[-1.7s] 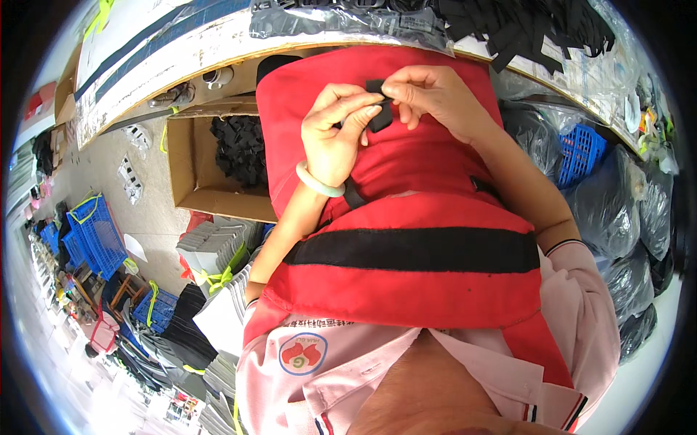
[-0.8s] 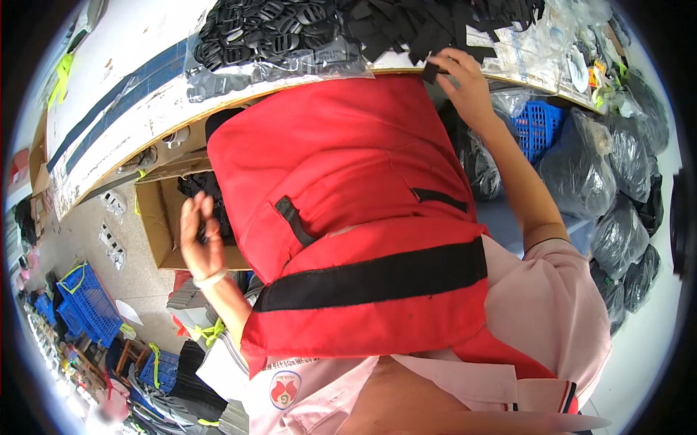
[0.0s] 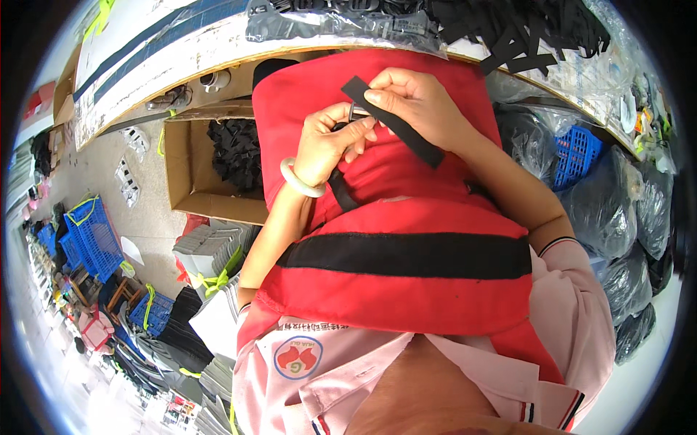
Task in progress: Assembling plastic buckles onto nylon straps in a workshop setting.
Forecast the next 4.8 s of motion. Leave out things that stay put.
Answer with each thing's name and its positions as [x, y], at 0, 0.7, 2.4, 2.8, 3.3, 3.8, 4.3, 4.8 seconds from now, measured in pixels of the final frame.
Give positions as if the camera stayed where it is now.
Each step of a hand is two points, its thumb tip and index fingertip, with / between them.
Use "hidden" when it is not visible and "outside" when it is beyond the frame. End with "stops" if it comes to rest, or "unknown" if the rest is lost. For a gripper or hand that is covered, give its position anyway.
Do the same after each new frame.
black nylon strap: hidden hidden hidden hidden [408, 136] [396, 120] [396, 129] [391, 127]
black plastic buckle: hidden hidden hidden [309, 117] [361, 100] [347, 90] [354, 95] [357, 95]
black plastic buckle: hidden hidden hidden hidden [333, 122] [340, 122] [330, 120] [332, 140]
left hand: [365, 117]/[370, 118] [355, 108]/[358, 95] [216, 171]/[216, 160] [313, 127]/[314, 112] [360, 112]/[360, 111] [346, 93]/[348, 91] [355, 109]/[353, 93] [345, 104]/[347, 93]
right hand: [373, 97]/[371, 105] [378, 89]/[364, 88] [433, 97]/[429, 79] [531, 72]/[529, 63] [386, 117]/[379, 108] [376, 91]/[370, 96] [374, 99]/[369, 111] [371, 94]/[360, 94]

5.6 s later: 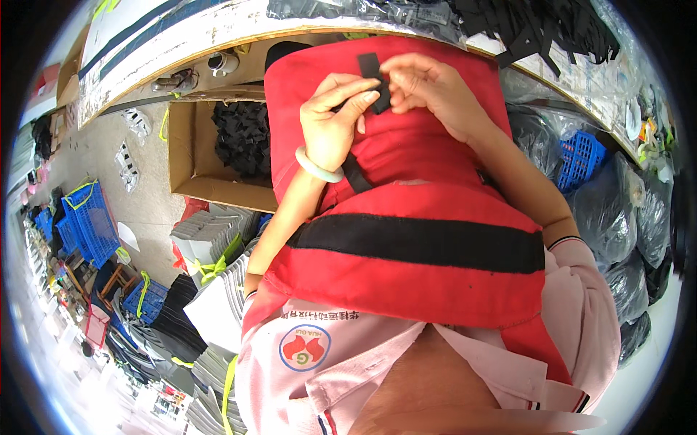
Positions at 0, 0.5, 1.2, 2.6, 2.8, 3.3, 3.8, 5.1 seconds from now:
black nylon strap: [375, 83] [385, 94] hidden hidden hidden hidden hidden hidden
black nylon strap: hidden hidden hidden [396, 126] [398, 126] [398, 122] [398, 124] [377, 108]
black plastic buckle: hidden hidden [320, 113] [353, 97] [354, 98] [354, 98] [356, 98] [363, 87]
left hand: [372, 95]/[373, 83] [378, 118]/[385, 110] [326, 125]/[326, 96] [347, 91]/[360, 93] [345, 88]/[360, 88] [353, 94]/[360, 100] [354, 95]/[356, 105] [361, 96]/[359, 84]
right hand: [396, 72]/[387, 78] [394, 78]/[389, 70] [501, 54]/[499, 42] [372, 105]/[373, 114] [371, 104]/[372, 112] [370, 98]/[365, 104] [371, 102]/[370, 107] [375, 95]/[385, 103]

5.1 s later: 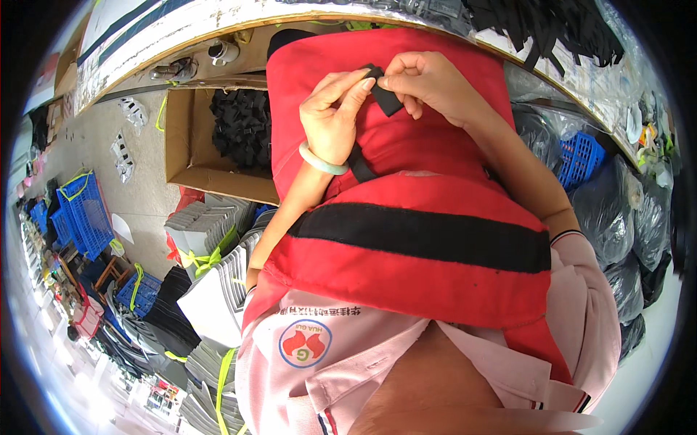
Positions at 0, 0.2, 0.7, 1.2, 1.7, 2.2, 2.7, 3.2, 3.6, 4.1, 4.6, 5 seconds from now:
black nylon strap: [386, 96] [385, 98] [374, 96] [358, 106] hidden hidden hidden hidden hidden hidden hidden hidden
black plastic buckle: [372, 74] [372, 76] [374, 112] [362, 126] hidden hidden hidden hidden hidden hidden hidden hidden
handful of black plastic buckles: hidden hidden hidden hidden hidden outside outside [356, 108] [372, 125] [371, 121] [368, 120] [365, 117]
black plastic buckle: hidden hidden hidden hidden hidden hidden hidden [405, 56] [397, 89] [386, 88] [383, 82] [373, 80]
left hand: [369, 84]/[368, 71] [367, 83]/[365, 70] [370, 101]/[373, 86] [344, 132]/[348, 118] [355, 31]/outside outside outside [338, 68]/[376, 67] [379, 92]/[395, 95] [379, 87]/[393, 97] [372, 84]/[387, 89] [368, 79]/[381, 84]
right hand: [384, 83]/[393, 91] [385, 88]/[393, 97] [387, 80]/[384, 88] [364, 86]/[363, 81] [359, 120]/[355, 117] [370, 111]/[367, 109] [429, 21]/[419, 7] [418, 56]/[411, 61] [408, 88]/[400, 91] [509, 74]/[506, 64] [558, 48]/[553, 37] [564, 46]/[556, 31]

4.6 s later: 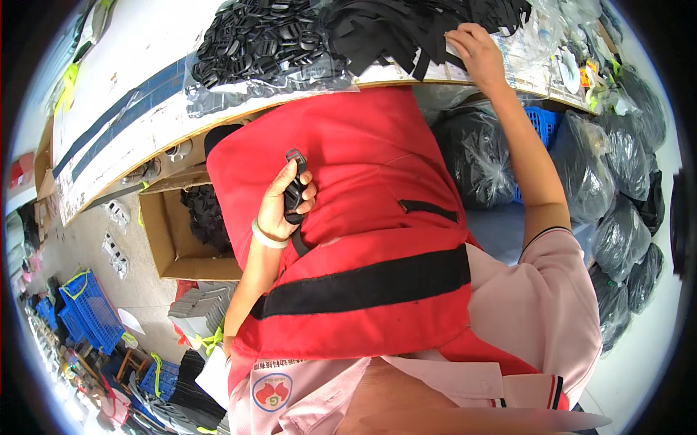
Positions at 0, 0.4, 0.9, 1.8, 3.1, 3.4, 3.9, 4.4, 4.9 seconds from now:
handful of black plastic buckles: [293, 198] [292, 195] [299, 175] [271, 172] [264, 189] [260, 193] [261, 204] [263, 217] [265, 228]
black plastic buckle: [295, 160] [289, 159] [302, 138] [284, 142] [285, 159] [283, 161] [295, 190] stops
black nylon strap: [454, 59] [449, 55] [351, 174] [332, 166] [303, 175] [301, 180] [300, 210] [307, 218] [307, 210]
left hand: [287, 165]/[301, 164] [284, 160]/[297, 160] [301, 149]/[309, 146] [287, 155]/[282, 146] [283, 169]/[277, 160] [280, 172]/[273, 163] [292, 199]/[286, 192] [290, 207]/[283, 201] [290, 209]/[281, 200]
right hand: [454, 43]/[444, 35] [458, 38]/[443, 27] [326, 151]/[328, 158] [302, 144]/[304, 156] [297, 161]/[305, 168] [293, 166]/[302, 174] [294, 173]/[296, 184] [302, 189]/[307, 197] [303, 206]/[315, 204]

